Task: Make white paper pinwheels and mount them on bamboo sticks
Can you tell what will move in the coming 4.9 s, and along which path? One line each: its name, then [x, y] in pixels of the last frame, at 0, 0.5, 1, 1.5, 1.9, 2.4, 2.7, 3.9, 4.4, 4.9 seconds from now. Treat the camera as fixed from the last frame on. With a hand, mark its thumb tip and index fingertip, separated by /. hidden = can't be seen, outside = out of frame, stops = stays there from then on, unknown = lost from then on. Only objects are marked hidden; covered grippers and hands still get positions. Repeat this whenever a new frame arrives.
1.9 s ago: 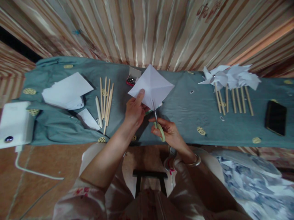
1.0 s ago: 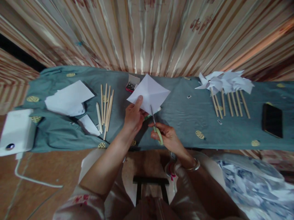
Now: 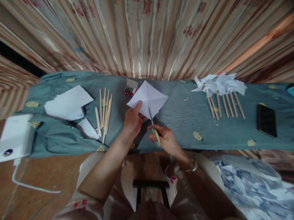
creased white paper square: [147, 100] [148, 101] [148, 101] [148, 101] [148, 102] [148, 102] [148, 102] [166, 122] [163, 109] [158, 107]
green-handled scissors: [153, 128] [153, 128] [154, 127] [154, 127] [154, 127] [154, 127] [154, 127] [187, 116] [183, 110] [178, 112]
left hand: [142, 101]/[142, 104] [143, 99]/[141, 101] [144, 101]/[142, 102] [144, 101]/[142, 103] [145, 101]/[142, 103] [144, 101]/[142, 103] [144, 101]/[142, 103] [160, 112]/[160, 116] [168, 117]/[162, 117] [163, 115]/[157, 113]
right hand: [147, 136]/[147, 131] [147, 137]/[147, 131] [147, 136]/[148, 131] [147, 134]/[148, 130] [147, 134]/[148, 130] [147, 134]/[148, 131] [147, 135]/[148, 131] [175, 122]/[178, 116] [170, 113]/[173, 109] [165, 118]/[168, 114]

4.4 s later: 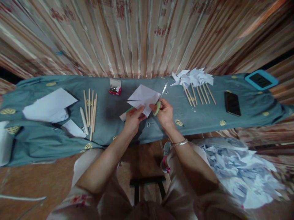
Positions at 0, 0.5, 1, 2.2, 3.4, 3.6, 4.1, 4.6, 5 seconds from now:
creased white paper square: [143, 101] [139, 99] [126, 89] [129, 92] [133, 95] [133, 94] [135, 96] stops
green-handled scissors: [160, 100] [156, 102] [143, 121] [143, 119] [144, 118] stops
left hand: [148, 107]/[144, 109] [144, 106]/[140, 106] [134, 96]/[129, 98] [136, 101]/[132, 101] [139, 104]/[135, 103] [139, 104]/[134, 102] [140, 105]/[136, 104] stops
right hand: [149, 104]/[153, 101] [145, 108]/[149, 106] [137, 129]/[137, 127] [136, 127]/[138, 125] [136, 126]/[139, 123] stops

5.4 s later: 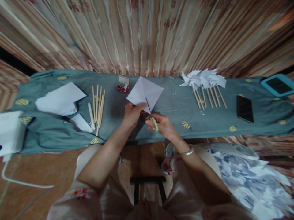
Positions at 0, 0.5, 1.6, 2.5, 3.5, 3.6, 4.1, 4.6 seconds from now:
creased white paper square: [145, 94] [144, 94] [155, 106] [164, 104] [148, 100] [144, 97] [137, 91] [138, 92]
green-handled scissors: [152, 116] [151, 116] [178, 97] [184, 95] [172, 95] [170, 96] [154, 116] [152, 116]
left hand: [148, 104]/[145, 104] [148, 104]/[144, 102] [148, 113]/[147, 117] [150, 111]/[151, 116] [149, 99]/[146, 97] [145, 97]/[142, 94] [138, 90]/[138, 89] [137, 91]/[136, 89]
right hand: [144, 123]/[146, 121] [143, 122]/[146, 122] [165, 102]/[168, 97] [170, 98]/[175, 97] [161, 95]/[162, 98] [162, 96]/[161, 100] [151, 123]/[148, 123] [149, 124]/[148, 123]

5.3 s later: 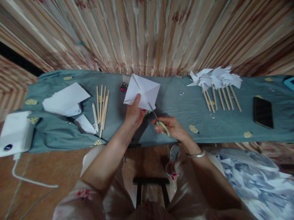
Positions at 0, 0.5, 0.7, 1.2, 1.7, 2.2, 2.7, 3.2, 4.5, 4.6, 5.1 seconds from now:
creased white paper square: [142, 92] [142, 93] [145, 95] [144, 95] [146, 96] [147, 97] [147, 97] [147, 97] [157, 106] [159, 109] [161, 103]
green-handled scissors: [157, 120] [157, 119] [157, 119] [157, 119] [158, 119] [158, 118] [158, 119] [158, 119] [185, 102] stops
left hand: [142, 92]/[140, 89] [142, 93]/[141, 90] [144, 94]/[144, 93] [144, 95]/[143, 93] [145, 96]/[145, 96] [146, 97]/[147, 97] [145, 98]/[147, 97] [147, 97]/[147, 97] [157, 105]/[156, 103] [159, 108]/[158, 104] [154, 98]/[160, 100]
right hand: [153, 129]/[152, 126] [152, 131]/[153, 126] [152, 130]/[152, 126] [152, 128]/[153, 126] [152, 128]/[154, 125] [152, 129]/[154, 126] [152, 129]/[155, 126] [152, 128]/[155, 127] [176, 107]/[174, 106] [173, 109]/[174, 105] [171, 107]/[174, 105]

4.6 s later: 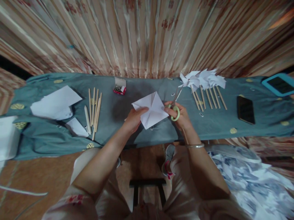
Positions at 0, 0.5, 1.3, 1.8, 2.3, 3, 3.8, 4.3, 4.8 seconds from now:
creased white paper square: [151, 110] [152, 104] [142, 99] [137, 96] [137, 96] [139, 98] stops
green-handled scissors: [175, 103] [174, 102] [162, 109] [155, 122] stops
left hand: [150, 109]/[149, 106] [144, 100]/[151, 101] [139, 100]/[140, 98] [133, 98]/[139, 95] [132, 98]/[137, 93] [135, 100]/[141, 96] [135, 100]/[140, 95] [134, 101]/[138, 95] [136, 102]/[140, 98]
right hand: [163, 109]/[165, 106] [161, 108]/[165, 106] [154, 112]/[154, 113] [151, 128]/[150, 129] stops

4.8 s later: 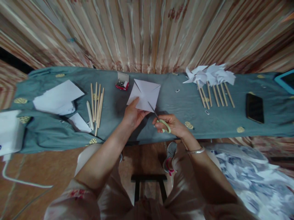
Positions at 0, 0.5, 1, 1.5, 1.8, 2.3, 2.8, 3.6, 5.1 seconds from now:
creased white paper square: [144, 95] [146, 97] [147, 98] [147, 98] [146, 98] [142, 95] [156, 110] [158, 114] [155, 120]
green-handled scissors: [158, 118] [158, 117] [158, 117] [157, 117] [158, 117] [162, 121] [178, 113] [175, 112] [180, 114]
green and white glue tube: hidden hidden hidden hidden hidden hidden [137, 112] [138, 111] [154, 107]
left hand: [140, 98]/[143, 94] [141, 100]/[145, 96] [142, 100]/[146, 97] [142, 100]/[146, 98] [142, 100]/[145, 97] [138, 98]/[141, 94] [152, 110]/[154, 108] [149, 119]/[148, 113] [146, 112]/[148, 115]
right hand: [153, 126]/[155, 126] [153, 125]/[154, 126] [153, 125]/[154, 126] [152, 126]/[155, 125] [152, 126]/[155, 125] [158, 131]/[160, 129] [178, 120]/[183, 113] [176, 117]/[180, 113] [154, 103]/[151, 105]

